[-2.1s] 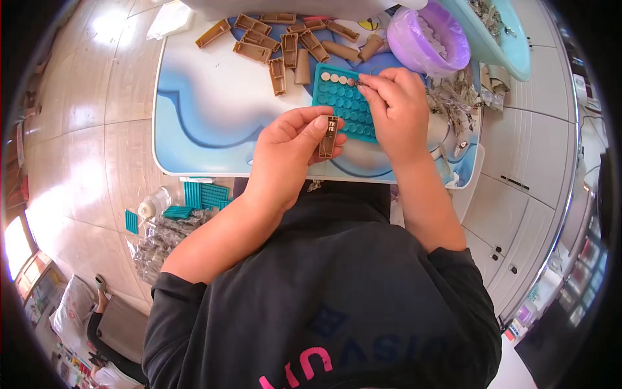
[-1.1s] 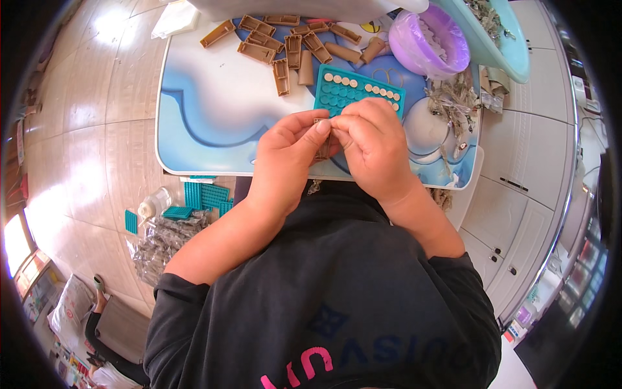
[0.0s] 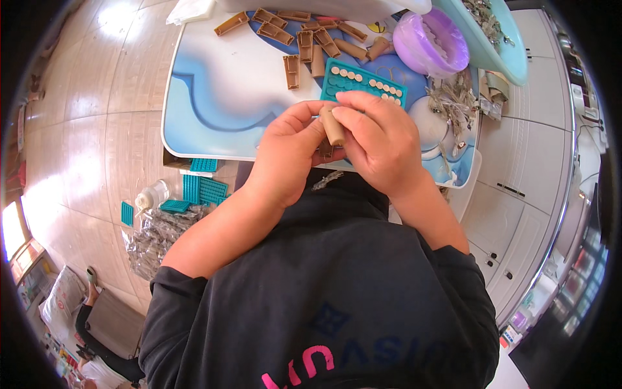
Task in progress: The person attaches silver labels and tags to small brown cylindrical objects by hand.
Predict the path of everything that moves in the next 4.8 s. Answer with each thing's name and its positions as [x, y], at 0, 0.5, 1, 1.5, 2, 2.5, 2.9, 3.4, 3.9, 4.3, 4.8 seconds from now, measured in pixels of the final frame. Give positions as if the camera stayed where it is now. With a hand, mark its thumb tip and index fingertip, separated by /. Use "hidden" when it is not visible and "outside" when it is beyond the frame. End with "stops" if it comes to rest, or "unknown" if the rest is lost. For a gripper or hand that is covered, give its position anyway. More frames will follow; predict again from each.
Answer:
brown plastic casing half: [325, 146] [342, 148] [342, 144] [349, 143] [373, 136] [361, 138] [360, 137] [347, 143] stops
brown plastic casing cover: [331, 126] [361, 143] [351, 145] [355, 141] [374, 142] [367, 137] [364, 136] [351, 143] [357, 148] stops
bundled LED wire light: [328, 180] [334, 184] [330, 183] [329, 181] [329, 178] [328, 176] [330, 175] [332, 178] [339, 185] [343, 187] [346, 188]
clear plastic pull tab: hidden hidden hidden hidden hidden hidden hidden [440, 35] [449, 52] [372, 136] [369, 137]
left hand: [322, 110]/[334, 107] [346, 120]/[358, 120] [328, 103]/[357, 114] [354, 151]/[336, 101] [360, 152]/[358, 138] [353, 131]/[363, 131] [356, 130]/[368, 125] [348, 125]/[361, 121] [353, 124]/[367, 128] [346, 125]/[362, 127] [348, 127]/[362, 124]
right hand: [341, 130]/[343, 109] [352, 172]/[377, 125] [348, 169]/[365, 123] [364, 159]/[376, 117] [392, 149]/[390, 125] [369, 141]/[369, 123] [425, 32]/[422, 24] [445, 33]/[440, 27] [452, 56]/[450, 50] [383, 143]/[388, 137] [380, 144]/[378, 132]

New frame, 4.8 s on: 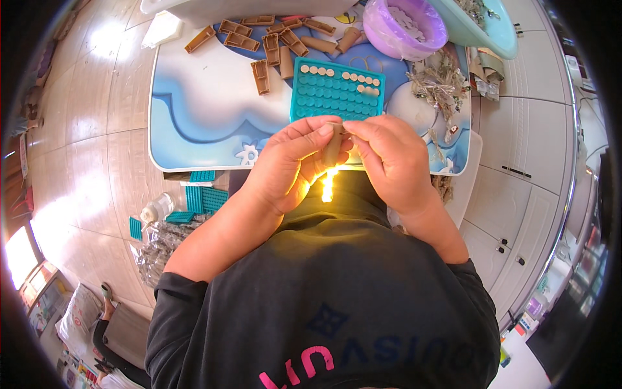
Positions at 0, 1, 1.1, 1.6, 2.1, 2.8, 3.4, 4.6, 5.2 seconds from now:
brown plastic casing half: [328, 144] [333, 144] [334, 144] [332, 146] [333, 146] [335, 144] [347, 140] hidden hidden
brown plastic casing cover: [332, 145] [337, 145] [338, 145] [336, 147] [337, 147] [339, 144] [349, 137] hidden hidden
brown plastic casing half: [242, 41] [242, 41] [242, 41] [242, 41] [242, 41] [242, 41] [242, 41] [219, 53] [311, 223]
bundled LED wire light: [328, 188] [332, 194] [334, 194] [329, 195] [331, 193] [331, 190] [349, 178] hidden hidden
left hand: [323, 125]/[340, 121] [324, 120]/[350, 127] [327, 121]/[351, 128] [324, 123]/[346, 130] [327, 123]/[346, 128] [330, 121]/[344, 126] [327, 124]/[322, 126] [218, 58]/[211, 46] [311, 233]/[329, 211]
right hand: [360, 139]/[354, 127] [353, 137]/[356, 129] [353, 138]/[355, 131] [351, 140]/[356, 126] [349, 140]/[356, 129] [352, 134]/[357, 132] [348, 147]/[357, 131] [470, 153]/[473, 147] [503, 124]/[510, 119]

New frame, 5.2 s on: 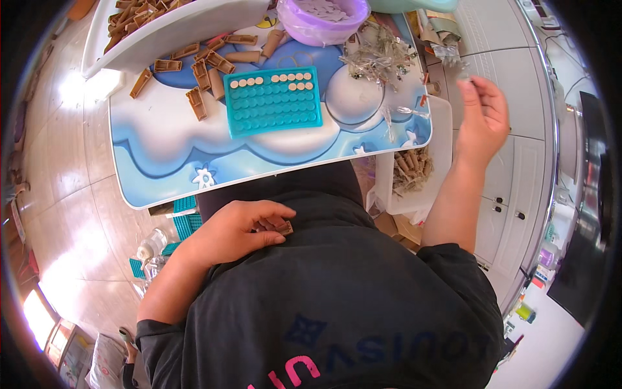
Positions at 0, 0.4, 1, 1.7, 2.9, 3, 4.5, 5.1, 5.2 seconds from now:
brown plastic casing half: [279, 229] [250, 188] [269, 176] [274, 172] [274, 172] [273, 172] [267, 163] [273, 166] [273, 166]
bundled LED wire light: [453, 60] [411, 112] [304, 190] [305, 190] [300, 190] [300, 190] [274, 182] [294, 202] [289, 192]
left hand: [280, 238]/[294, 213] [267, 198]/[273, 183] [286, 172]/[298, 167] [289, 161]/[303, 161] [259, 142]/[285, 136] [258, 142]/[285, 136] [256, 145]/[271, 130] [260, 146]/[277, 135] [261, 146]/[278, 135]
right hand: [457, 80]/[463, 73] [429, 101]/[426, 88] [364, 122]/[378, 99] [363, 135]/[373, 114] [285, 154]/[289, 149] [285, 153]/[289, 149] [277, 190]/[281, 173] [281, 167]/[286, 158] [281, 166]/[285, 159]

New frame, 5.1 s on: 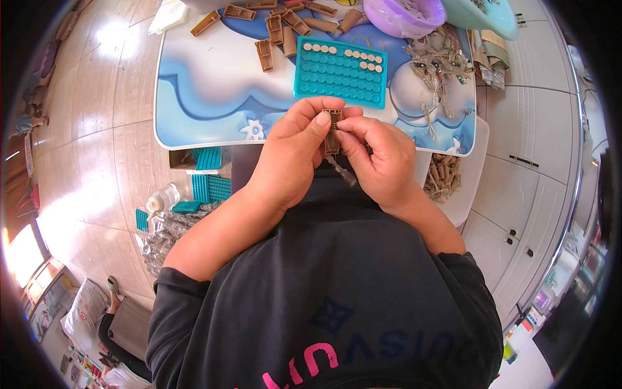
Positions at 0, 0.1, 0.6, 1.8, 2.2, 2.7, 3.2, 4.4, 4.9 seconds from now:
brown plastic casing half: [331, 132] [331, 132] [332, 133] [323, 125] [324, 129] [317, 114] [323, 107] stops
bundled LED wire light: [343, 173] [341, 162] [341, 174] [321, 148] [325, 174] [327, 154] [330, 150] stops
silver button battery: [363, 65] [363, 65] [363, 65] [363, 65] [363, 65] [366, 65] [325, 96] stops
silver button battery: [371, 67] [371, 67] [371, 67] [371, 67] [371, 67] [371, 67] [371, 67] [328, 98] [328, 98]
silver button battery: [378, 69] [378, 69] [378, 69] [378, 69] [378, 69] [378, 69] [378, 69] [352, 77] [356, 82]
left hand: [322, 110]/[339, 105] [323, 110]/[340, 105] [323, 112]/[339, 105] [314, 106]/[329, 99] [321, 110]/[335, 106] [310, 100]/[323, 92] [315, 95]/[327, 88] stops
right hand: [340, 135]/[347, 127] [339, 135]/[346, 128] [343, 134]/[351, 121] [326, 154]/[327, 140] [336, 118]/[339, 111] [372, 68]/[375, 62] [335, 101]/[340, 93] [354, 86]/[359, 79] [360, 84]/[368, 80]

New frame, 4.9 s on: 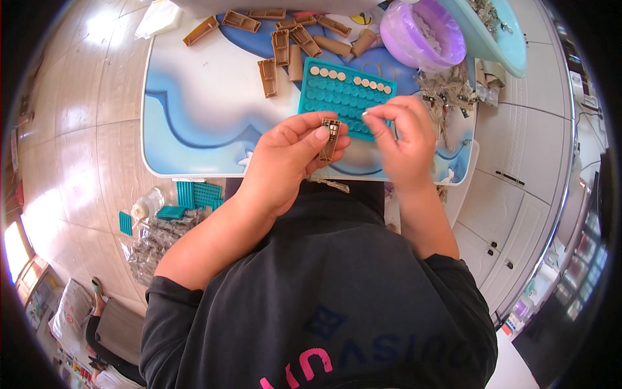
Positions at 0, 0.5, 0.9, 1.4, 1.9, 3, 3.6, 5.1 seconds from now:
brown plastic casing half: [328, 140] [328, 141] [321, 142] [321, 148] [320, 146] [329, 164] [336, 157] [343, 164]
brown plastic casing cover: [363, 42] [363, 42] [363, 42] [363, 42] [359, 45] [335, 175] [341, 159] [348, 164]
bundled LED wire light: [331, 184] [331, 183] [330, 189] [322, 204] [328, 200] [334, 208] stops
silver button battery: [365, 115] [334, 127] hidden hidden hidden hidden hidden hidden
left hand: [323, 127]/[334, 116] [324, 129]/[336, 118] [322, 124]/[332, 119] [323, 126]/[335, 127] [321, 124]/[332, 122] [314, 126]/[348, 136] [353, 162]/[352, 131] [344, 143]/[359, 137]
right hand: [368, 117]/[378, 114] [340, 130]/[351, 127] [337, 137]/[342, 129] [360, 45]/[370, 31] [358, 54]/[366, 31] [348, 184]/[346, 135] [347, 183]/[351, 134] [424, 17]/[424, 12]

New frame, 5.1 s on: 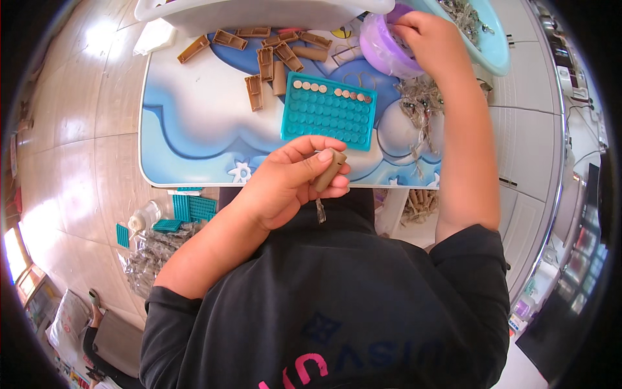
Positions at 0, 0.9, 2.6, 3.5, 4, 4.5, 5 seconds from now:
bundled LED wire light: [320, 210] [324, 214] [334, 204] stops
clear plastic pull tab: [392, 28] [422, 44] [334, 156] [337, 158] stops
left hand: [325, 151]/[341, 145] [317, 152]/[335, 149] [312, 143]/[332, 143] [314, 146]/[334, 144] [319, 146]/[336, 144] stops
right hand: [401, 26]/[401, 21] [430, 39]/[426, 33] [345, 163]/[347, 155] [349, 168]/[350, 159] stops

